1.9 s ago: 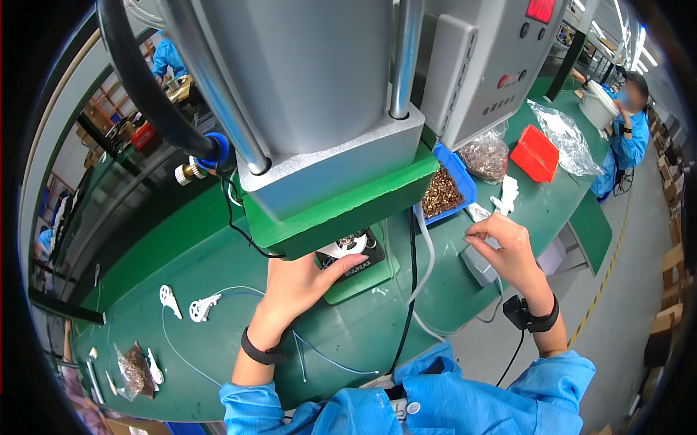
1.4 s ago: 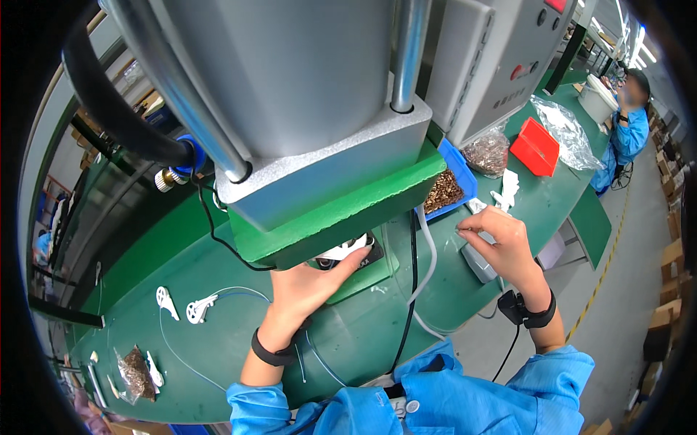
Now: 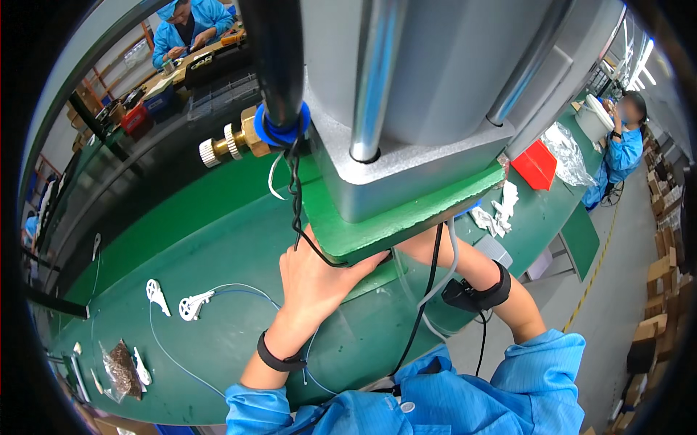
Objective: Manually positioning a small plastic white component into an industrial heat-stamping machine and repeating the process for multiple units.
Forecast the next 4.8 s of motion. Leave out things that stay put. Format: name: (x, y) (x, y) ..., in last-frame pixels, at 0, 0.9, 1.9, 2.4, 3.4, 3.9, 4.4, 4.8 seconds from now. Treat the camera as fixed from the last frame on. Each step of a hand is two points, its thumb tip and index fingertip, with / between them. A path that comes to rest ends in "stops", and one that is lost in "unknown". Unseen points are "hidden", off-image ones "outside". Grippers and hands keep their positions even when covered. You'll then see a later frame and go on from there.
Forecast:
white plastic component with wire: hidden hidden (318, 254) (329, 267) (261, 215) (221, 100) (221, 100) hidden
white plastic component with wire: (96, 245) (96, 245) (96, 245) (96, 245) (96, 245) (161, 191) (279, 240) (293, 243)
left hand: (382, 254)/(345, 224) (370, 257)/(348, 222) (350, 268)/(319, 267) (336, 270)/(309, 271) (259, 218)/(261, 226) (172, 230)/(164, 233) (259, 291)/(241, 289) (297, 249)/(278, 229)
right hand: (367, 235)/(364, 219) (378, 239)/(369, 215) (493, 235)/(507, 208) (489, 234)/(501, 209) (465, 258)/(479, 223) (456, 266)/(469, 228) (441, 210)/(436, 194) (429, 197)/(425, 197)

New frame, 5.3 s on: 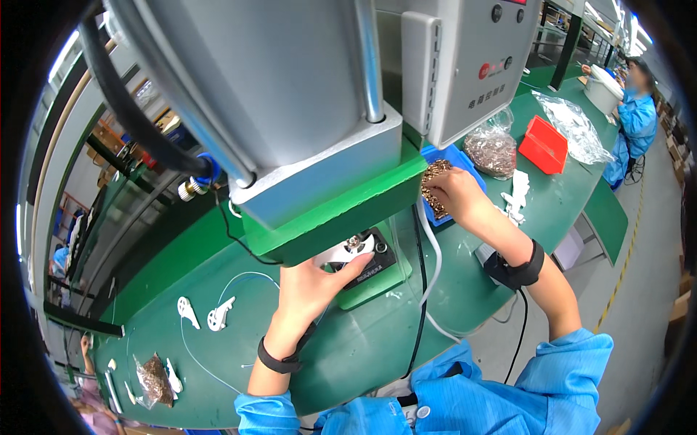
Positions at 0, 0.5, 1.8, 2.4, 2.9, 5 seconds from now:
white plastic component with wire: (347, 250) (350, 251) hidden (290, 258) (232, 282) hidden
white plastic component with wire: (220, 315) (220, 315) (220, 315) (220, 315) (220, 315) (355, 254)
left hand: (367, 259)/(343, 232) (368, 264)/(347, 233) (358, 264)/(345, 247) (346, 272)/(331, 264) (329, 272)/(326, 263) (369, 251)/(360, 226)
right hand: (434, 193)/(430, 185) (428, 209)/(429, 200) (422, 223)/(411, 197) (493, 230)/(496, 205) (472, 201)/(468, 189) (460, 204)/(461, 196)

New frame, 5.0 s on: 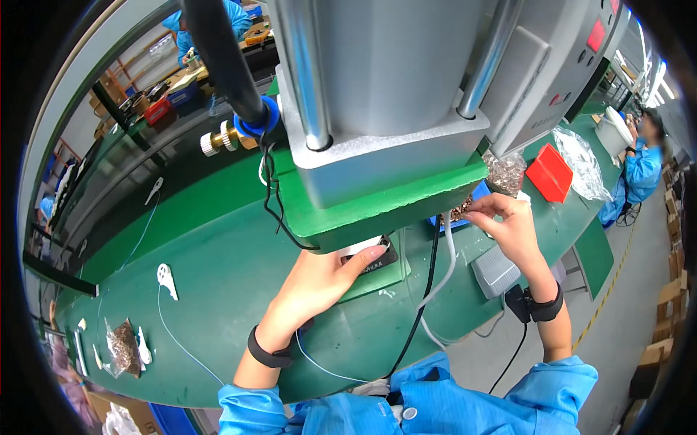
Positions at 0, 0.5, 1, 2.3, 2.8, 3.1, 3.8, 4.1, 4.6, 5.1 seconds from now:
white plastic component with wire: (359, 246) (363, 250) (366, 248) (335, 249) (347, 248) (364, 241) (314, 127) (314, 127) hidden hidden
white plastic component with wire: (155, 189) (155, 189) (155, 189) (155, 189) (155, 189) (155, 189) (155, 189) (250, 133) (277, 245) (297, 242)
left hand: (378, 246)/(370, 219) (380, 264)/(363, 229) (381, 258)/(360, 235) (358, 265)/(339, 232) (345, 266)/(329, 252) (353, 254)/(343, 247) (285, 163)/(271, 160) (260, 190)/(254, 190) (273, 271)/(245, 247) (325, 254)/(305, 218)
right hand: (470, 214)/(471, 206) (463, 218)/(462, 207) (442, 217)/(440, 207) (484, 227)/(487, 193) (493, 241)/(505, 211) (468, 211)/(460, 200) (470, 215)/(466, 206) (473, 226)/(473, 220) (464, 247)/(465, 241) (481, 244)/(483, 239)

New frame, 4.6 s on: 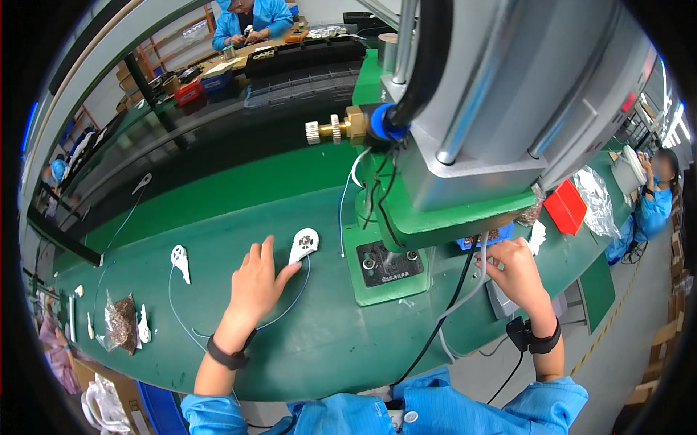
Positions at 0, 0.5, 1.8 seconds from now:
white plastic component with wire: (304, 244) (333, 243) hidden
left hand: (298, 268)/(271, 242) (358, 258)/(341, 221) (410, 270)/(388, 248)
right hand: (483, 266)/(485, 261) (499, 265)/(502, 261) (412, 248)/(403, 229)

